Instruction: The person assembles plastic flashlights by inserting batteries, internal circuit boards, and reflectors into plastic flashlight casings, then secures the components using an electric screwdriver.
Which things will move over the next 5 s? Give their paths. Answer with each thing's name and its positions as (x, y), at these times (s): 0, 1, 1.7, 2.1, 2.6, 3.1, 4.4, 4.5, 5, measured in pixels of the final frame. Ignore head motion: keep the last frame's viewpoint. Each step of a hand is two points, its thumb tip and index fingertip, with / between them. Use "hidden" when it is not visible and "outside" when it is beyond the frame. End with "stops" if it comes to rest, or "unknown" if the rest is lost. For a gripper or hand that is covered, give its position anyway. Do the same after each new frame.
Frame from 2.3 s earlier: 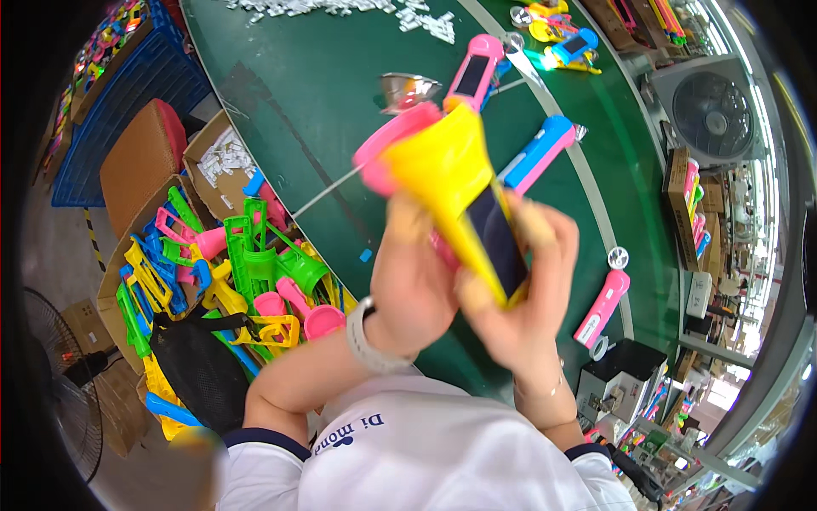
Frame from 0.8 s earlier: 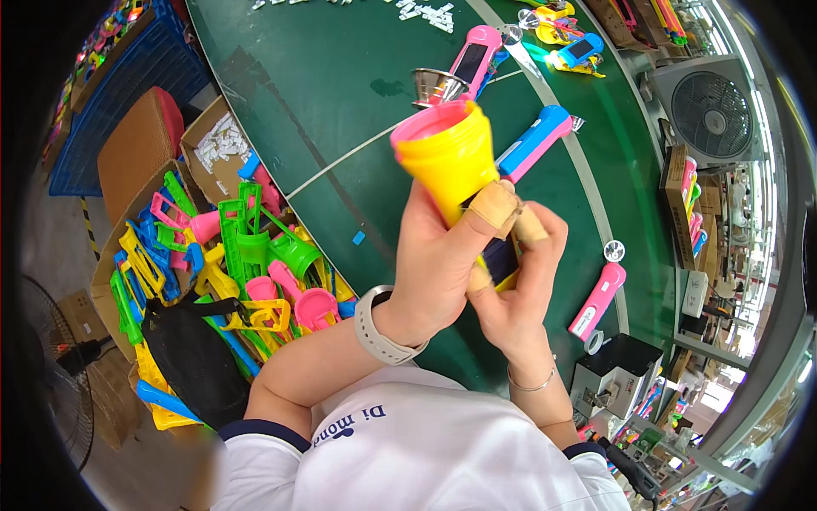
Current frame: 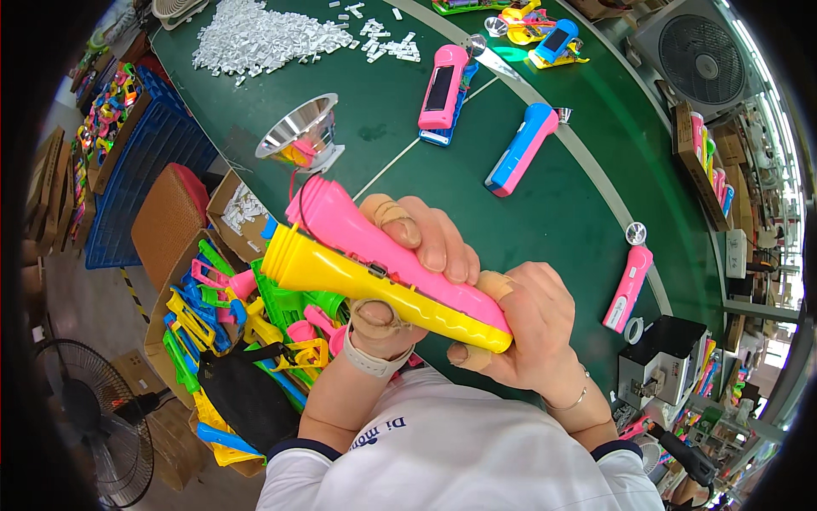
yellow and pink flashlight: (383, 278) (447, 312) (484, 361) (488, 367) (453, 312) (430, 287) (435, 273) (426, 270) (461, 302)
left hand: (364, 346)/(402, 238) (476, 310)/(441, 211) (472, 361)/(455, 292) (481, 376)/(473, 315) (404, 279)/(410, 210) (398, 283)/(362, 203) (421, 266)/(451, 230) (417, 277)/(447, 239) (415, 276)/(492, 265)
right hand: (438, 353)/(484, 296) (458, 229)/(475, 169) (506, 288)/(507, 214) (484, 284)/(475, 213) (490, 295)/(520, 257) (434, 345)/(468, 316) (449, 326)/(480, 295) (437, 330)/(477, 309) (518, 259)/(493, 216)

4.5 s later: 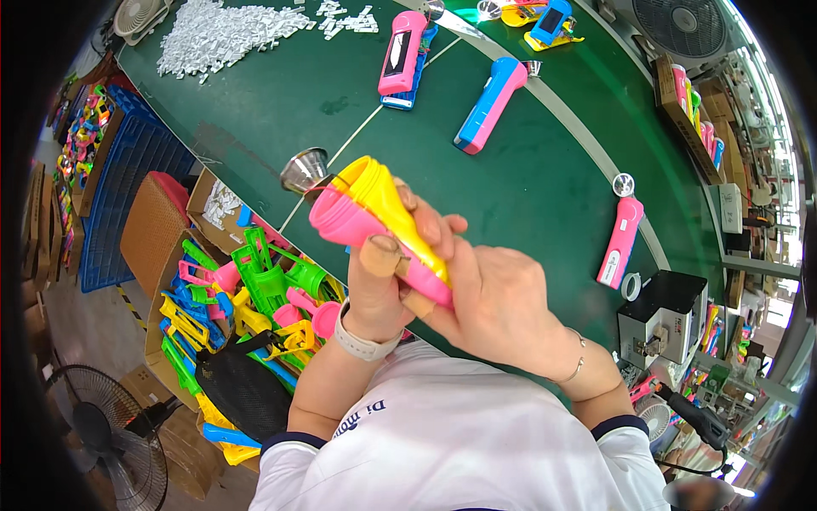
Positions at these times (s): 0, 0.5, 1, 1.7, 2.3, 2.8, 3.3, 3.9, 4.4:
yellow and pink flashlight: (389, 236) (427, 265) (453, 319) (356, 223) (273, 179) (288, 183) (366, 161) (445, 167) (509, 152)
small white switch button: hidden hidden hidden hidden hidden hidden (396, 112) (462, 169) hidden
left hand: (373, 243)/(406, 201) (369, 241)/(461, 224) (445, 268)/(486, 288) (348, 226)/(361, 167) (227, 175)/(244, 143) (261, 162)/(274, 140) (376, 166)/(360, 110) (465, 183)/(442, 122) (508, 178)/(493, 123)
right hand: (412, 300)/(452, 273) (474, 208)/(449, 169) (443, 215)/(423, 225) (389, 267)/(424, 232) (315, 175)/(349, 160) (274, 51)/(277, 48) (408, 110)/(402, 97) (476, 182)/(479, 164) (540, 150)/(542, 150)

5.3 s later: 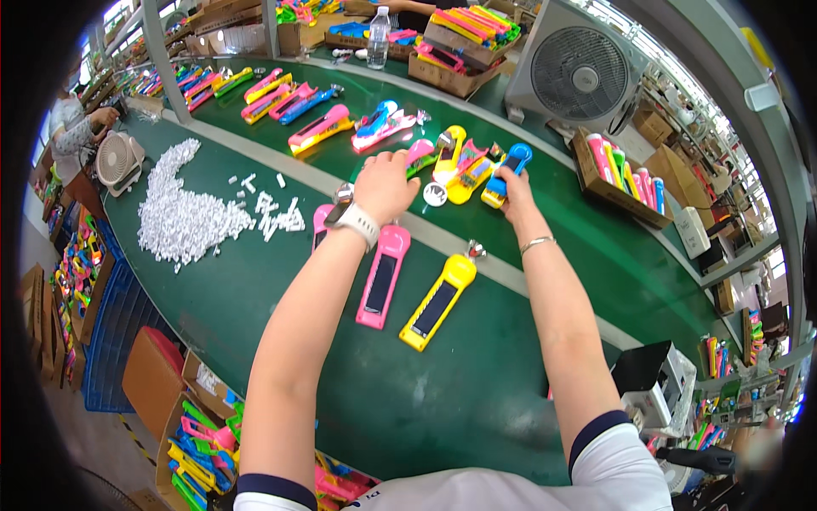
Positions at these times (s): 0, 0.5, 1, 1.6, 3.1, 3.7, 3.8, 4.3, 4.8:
pink and green flashlight: (411, 160) (360, 144) (296, 208) stops
blue and yellow flashlight: (507, 175) (528, 177) (347, 215) (301, 254) (305, 274) (273, 269) (271, 266) (247, 275) (247, 275)
yellow half casing with battery: (470, 179) (470, 179) (470, 179) (473, 188) (170, 210) stops
yellow and pink flashlight: (452, 155) (452, 155) (452, 155) (452, 155) (452, 155) (458, 149) (440, 143) (309, 367) (359, 393)
left hand: (414, 185)/(402, 155) (340, 179)/(333, 145) (328, 208)/(342, 201) (293, 247)/(311, 243) (310, 277)/(310, 261) (274, 256)/(269, 258) (271, 256)/(256, 249) (298, 336)/(328, 314) (337, 361)/(365, 334)
right hand: (496, 169)/(505, 164) (521, 174)/(523, 168) (347, 228)/(354, 194) (488, 192)/(475, 180) (306, 166)/(291, 154) (460, 179)/(450, 171) (450, 188)/(434, 178) (374, 429)/(349, 398) (405, 410)/(399, 356)

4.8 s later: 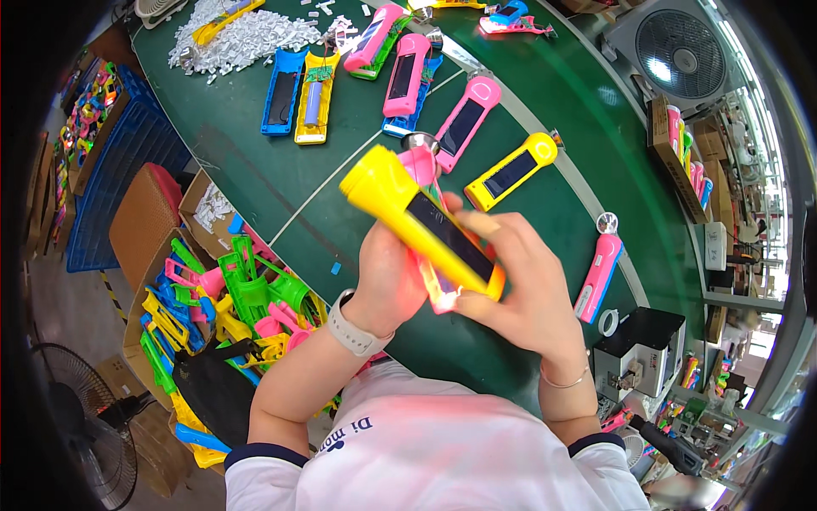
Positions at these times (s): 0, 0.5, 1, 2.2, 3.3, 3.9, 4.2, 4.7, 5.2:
yellow and pink flashlight: (428, 230) (489, 301) (453, 225) (454, 234) (425, 228) (360, 255) (337, 241) (246, 199) (232, 194)
left hand: (401, 192)/(439, 172) (501, 274)/(507, 259) (411, 197)/(446, 179) (445, 230)/(457, 191) (425, 207)/(450, 180) (341, 283)/(374, 231) (334, 231)/(368, 210) (219, 179)/(265, 155) (238, 192)/(270, 174)
right hand: (470, 266)/(484, 201) (472, 184)/(483, 153) (456, 279)/(489, 211) (489, 264)/(488, 224) (436, 285)/(474, 219) (397, 330)/(429, 287) (373, 327)/(393, 275) (295, 97)/(310, 95) (260, 60)/(263, 62)

